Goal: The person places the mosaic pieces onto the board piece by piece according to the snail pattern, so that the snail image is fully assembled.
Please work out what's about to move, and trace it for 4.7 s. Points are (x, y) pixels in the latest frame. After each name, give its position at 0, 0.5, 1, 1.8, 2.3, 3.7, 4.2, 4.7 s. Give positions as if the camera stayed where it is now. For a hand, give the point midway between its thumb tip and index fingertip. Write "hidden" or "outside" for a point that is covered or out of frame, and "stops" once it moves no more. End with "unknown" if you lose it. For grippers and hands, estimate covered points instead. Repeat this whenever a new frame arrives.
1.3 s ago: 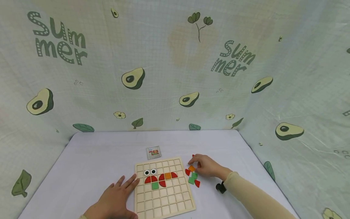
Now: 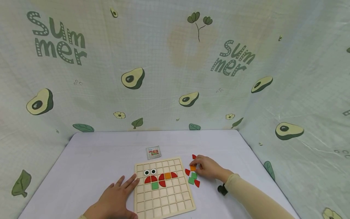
orange square tile: (192, 168) (193, 168) (193, 168) (193, 167) (181, 172) (169, 183) stops
right hand: (194, 171) (194, 171) (194, 171) (193, 170) (181, 175) (169, 186) (182, 175) (196, 164)

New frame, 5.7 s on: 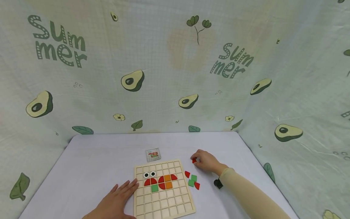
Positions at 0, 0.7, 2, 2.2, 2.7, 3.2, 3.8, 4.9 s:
red quarter-circle tile: (194, 161) (195, 164) (192, 168) (188, 171) (177, 182) stops
right hand: (194, 164) (197, 167) (192, 171) (188, 175) (178, 186) (176, 187) (178, 184) (189, 175)

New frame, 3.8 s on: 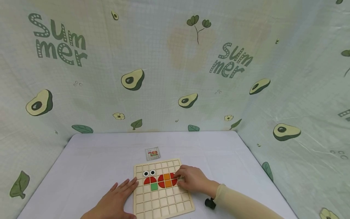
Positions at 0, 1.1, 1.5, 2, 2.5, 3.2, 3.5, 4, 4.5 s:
red quarter-circle tile: (186, 173) (186, 173) (188, 170) (187, 169) (188, 169) (187, 169) (184, 169) (173, 175) (159, 190)
right hand: (177, 183) (188, 174) (188, 174) (190, 173) (189, 173) (189, 172) (185, 173) (174, 179) (158, 194)

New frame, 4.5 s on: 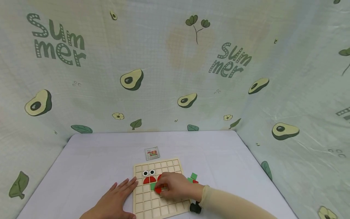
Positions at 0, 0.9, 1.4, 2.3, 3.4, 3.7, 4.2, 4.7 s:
right hand: (157, 194) (154, 198) (154, 198) (157, 195) (195, 177) stops

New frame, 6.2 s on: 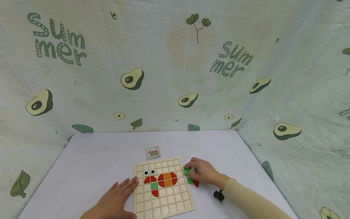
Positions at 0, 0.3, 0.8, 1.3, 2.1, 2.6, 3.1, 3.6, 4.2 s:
green square tile: (186, 172) (177, 174) (163, 190) stops
right hand: (187, 174) (177, 178) (163, 192) (162, 196) (170, 188) (189, 178) (190, 182) (191, 182) (193, 178)

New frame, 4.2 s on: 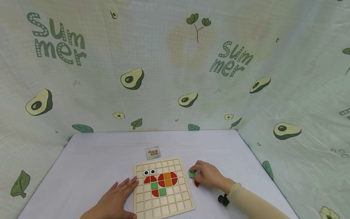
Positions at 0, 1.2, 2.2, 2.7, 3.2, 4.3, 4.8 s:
green square tile: (192, 175) (179, 180) (170, 189) stops
right hand: (193, 177) (179, 183) (170, 192) (169, 194) (174, 190) (196, 185) (198, 182)

